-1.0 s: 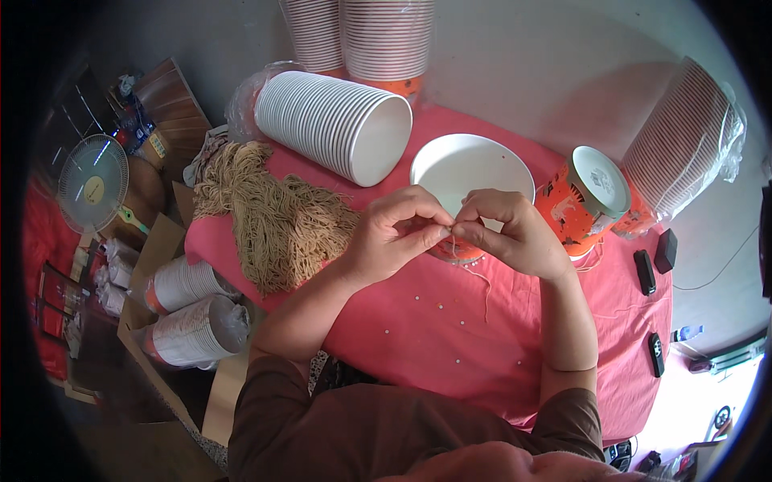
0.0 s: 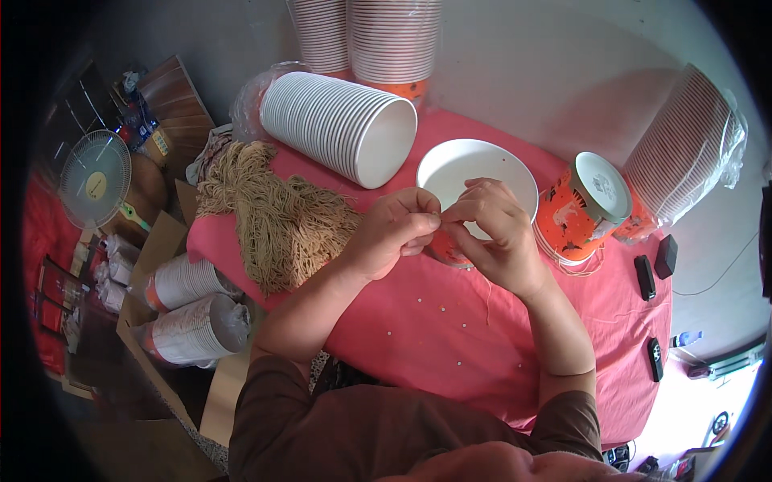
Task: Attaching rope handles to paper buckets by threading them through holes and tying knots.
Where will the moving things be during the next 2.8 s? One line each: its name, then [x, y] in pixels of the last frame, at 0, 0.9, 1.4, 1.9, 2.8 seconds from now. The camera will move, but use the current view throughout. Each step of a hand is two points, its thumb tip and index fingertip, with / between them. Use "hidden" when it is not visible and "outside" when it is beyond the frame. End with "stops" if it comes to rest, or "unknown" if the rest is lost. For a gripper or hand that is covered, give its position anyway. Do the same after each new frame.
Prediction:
right hand: [449, 232]/[452, 219] [459, 224]/[460, 214] stops

